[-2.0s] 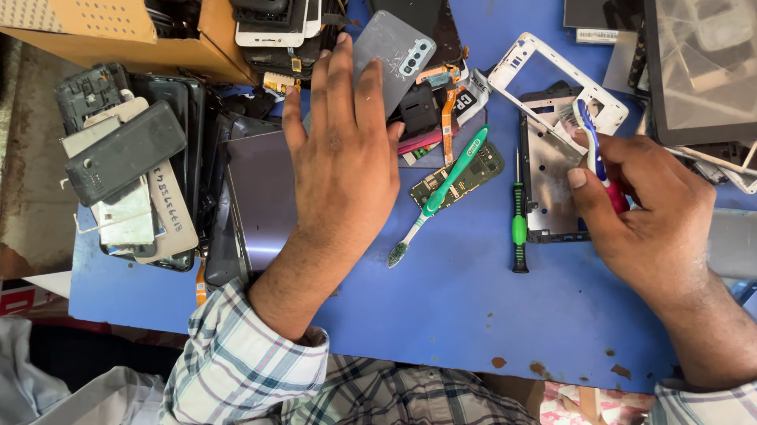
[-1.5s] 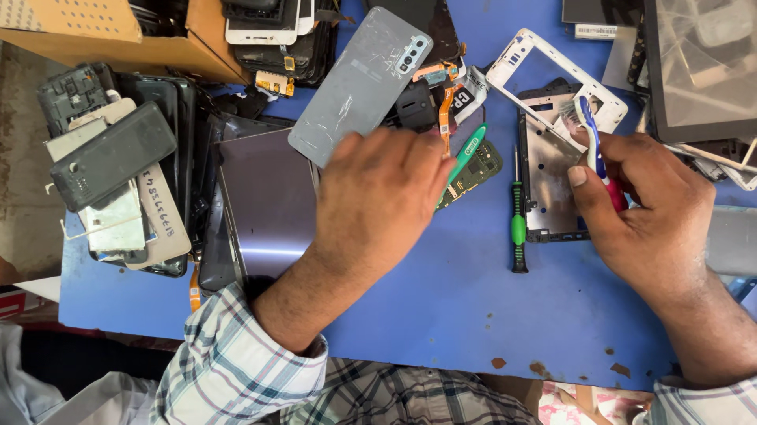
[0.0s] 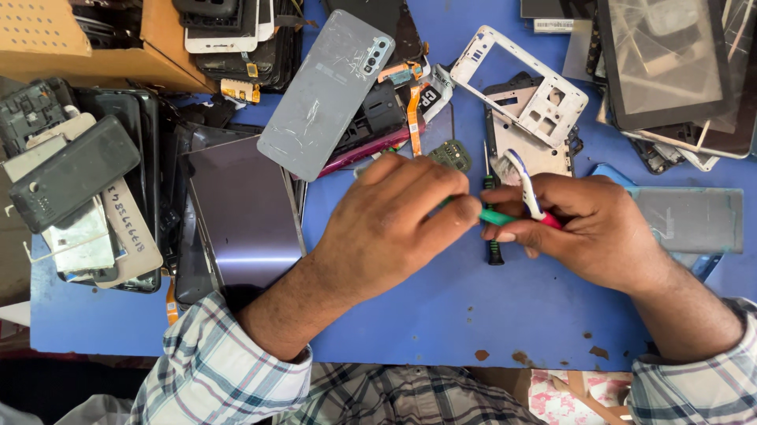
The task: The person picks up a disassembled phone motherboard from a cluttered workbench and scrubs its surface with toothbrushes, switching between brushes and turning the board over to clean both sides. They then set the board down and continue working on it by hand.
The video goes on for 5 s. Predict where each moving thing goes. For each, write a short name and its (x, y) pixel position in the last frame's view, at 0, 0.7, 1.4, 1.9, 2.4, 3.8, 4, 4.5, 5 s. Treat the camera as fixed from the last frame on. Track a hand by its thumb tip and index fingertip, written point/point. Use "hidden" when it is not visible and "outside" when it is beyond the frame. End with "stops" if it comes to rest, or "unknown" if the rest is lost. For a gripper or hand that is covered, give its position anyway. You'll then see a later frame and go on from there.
green phone circuit board: (445, 159) (445, 159) (437, 164) (441, 173) (444, 148) (476, 139) (471, 144) (483, 130) (460, 156)
green and white toothbrush: (485, 215) (504, 145) (541, 107) (515, 138) (531, 140) (521, 163) (524, 167) (567, 129) (579, 118)
blue, white and pink toothbrush: (531, 199) (571, 169) (589, 139) (563, 161) (581, 167) (575, 177) (570, 187) (607, 163) (624, 156)
left hand: (471, 222)/(471, 201) (429, 176)/(411, 160) (427, 212)/(416, 160) (424, 201)/(423, 143) (427, 166)/(426, 133) (461, 160)/(467, 129) (458, 158)/(466, 132) (460, 146)/(470, 121) (456, 175)/(464, 119)
right hand: (505, 231)/(494, 193) (536, 200)/(532, 159) (553, 169)/(553, 105) (533, 177)/(530, 133) (547, 172)/(557, 149) (569, 170)/(545, 141) (578, 177)/(547, 145) (610, 156)/(582, 120) (626, 142)/(605, 111)

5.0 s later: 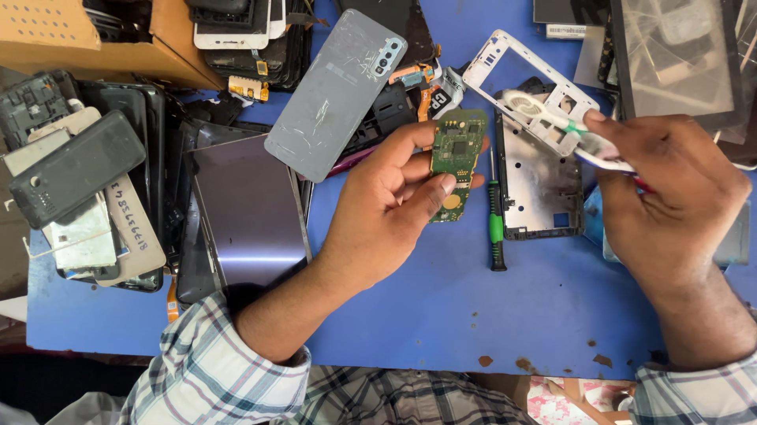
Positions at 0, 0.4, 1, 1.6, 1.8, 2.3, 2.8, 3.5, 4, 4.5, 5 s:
green phone circuit board: (453, 164) (451, 175) (410, 211) (440, 184) (442, 180) (451, 175) (438, 160) (434, 126) (440, 141) (434, 148) (424, 144)
green and white toothbrush: (570, 126) (521, 168) (496, 191) (496, 185) (495, 188) (511, 179) (514, 173) (530, 157) (516, 168) (536, 166) (520, 163)
blue, white and pink toothbrush: (613, 164) (563, 200) (529, 216) (531, 213) (527, 217) (547, 211) (547, 203) (569, 183) (553, 195) (580, 198) (561, 192)
left hand: (450, 180)/(459, 125) (448, 198)/(457, 147) (415, 206)/(421, 179) (417, 164)/(453, 141) (402, 152)/(457, 133) (411, 151)/(461, 126) (387, 140)/(434, 113) (374, 121)/(411, 99) (407, 139)/(426, 125) (420, 156)/(437, 125) (414, 159)/(420, 129)
right hand: (614, 150)/(594, 120) (562, 188)/(532, 156) (536, 205)/(510, 182) (538, 200)/(509, 174) (545, 198)/(510, 170) (568, 202)/(530, 165) (562, 197)/(529, 162) (584, 171)/(545, 139) (560, 184)/(531, 155) (593, 180)/(563, 148) (577, 184)/(542, 146)

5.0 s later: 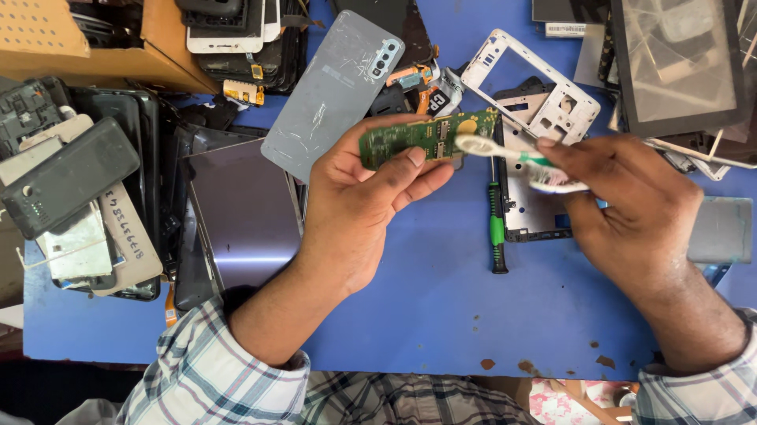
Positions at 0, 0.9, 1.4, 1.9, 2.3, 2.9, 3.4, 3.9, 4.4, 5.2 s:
green phone circuit board: (428, 138) (454, 155) (454, 156) (502, 199) (568, 156) (570, 96) (567, 102) (568, 110) stops
green and white toothbrush: (528, 158) (572, 126) (578, 126) (626, 172) hidden hidden hidden hidden hidden (649, 159)
blue, white and pink toothbrush: (570, 188) (620, 162) (624, 162) (635, 192) (626, 213) (633, 183) (635, 190) stops
left hand: (418, 153)/(424, 122) (444, 185)/(461, 129) (442, 185)/(454, 143) (493, 220)/(501, 191) (508, 283)/(510, 239) outside outside outside outside outside
right hand: (586, 179)/(550, 140) (602, 154)/(588, 125) (593, 146)/(599, 131) (560, 187)/(553, 174) (633, 140)/(625, 140) (653, 121)/(646, 153) (639, 105)/(617, 125) (632, 104)/(614, 130) (627, 104)/(608, 126) (630, 104)/(613, 120)

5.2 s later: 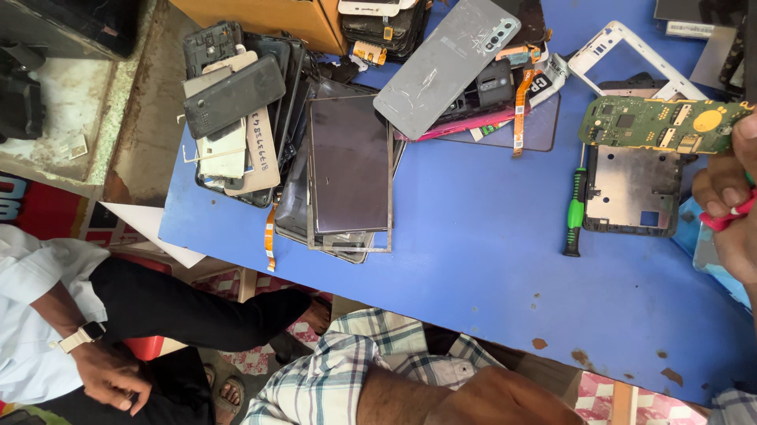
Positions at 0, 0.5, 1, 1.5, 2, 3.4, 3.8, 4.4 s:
green phone circuit board: (664, 125) (665, 125) (666, 126) (675, 123) (662, 124) (641, 136) stops
green and white toothbrush: (751, 179) (753, 179) (753, 178) outside outside outside outside outside
blue, white and pink toothbrush: (727, 215) (730, 216) (730, 216) outside outside outside outside outside
left hand: outside outside outside (560, 339)/(563, 328) (531, 243)/(543, 253) (550, 127)/(520, 157) (539, 114)/(547, 132) (556, 155)/(538, 166)
right hand: (739, 121)/(717, 137) (743, 124)/(731, 137) (738, 125)/(718, 149) outside (752, 122)/(753, 120) (733, 134)/(725, 138) stops

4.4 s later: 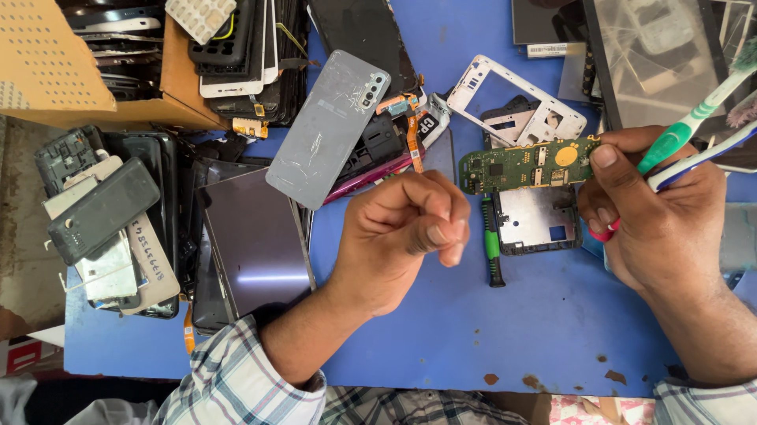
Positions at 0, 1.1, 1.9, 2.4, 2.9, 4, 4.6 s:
left hand: (444, 229)/(437, 233) (464, 254)/(464, 254) (458, 253)/(458, 257) (460, 240)/(463, 251) (454, 236)/(462, 249) (466, 230)/(477, 251) (360, 166)/(423, 245)

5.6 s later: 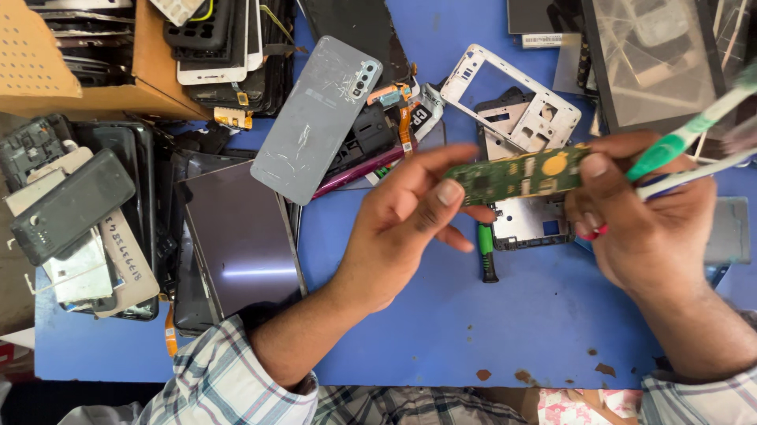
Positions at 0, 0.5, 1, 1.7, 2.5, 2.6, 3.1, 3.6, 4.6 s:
green phone circuit board: (518, 176) (468, 158) (478, 154) (474, 156) (470, 160) (463, 160) (461, 149) (468, 151) (483, 162)
green and white toothbrush: (674, 142) (586, 182) (504, 195) (592, 149) (532, 170) (526, 176) (557, 161) (525, 181) (527, 181)
blue, white and pink toothbrush: (681, 178) (643, 233) (526, 219) (630, 170) (566, 194) (556, 196) (589, 179) (555, 198) (556, 200)
left hand: (450, 187)/(467, 151) (421, 164)/(465, 142) (430, 174)/(470, 141) (432, 182)/(454, 145) (436, 177)/(452, 147) (431, 174)/(448, 147) (425, 171)/(450, 129) (431, 173)/(457, 131) (451, 189)/(475, 140)
right hand: (595, 165)/(596, 156) (570, 185)/(563, 136) (530, 209)/(520, 167) (571, 163)/(584, 132) (533, 177)/(545, 152) (528, 183)/(540, 156) (539, 173)/(558, 148) (522, 187)/(534, 164) (524, 188)/(536, 161)

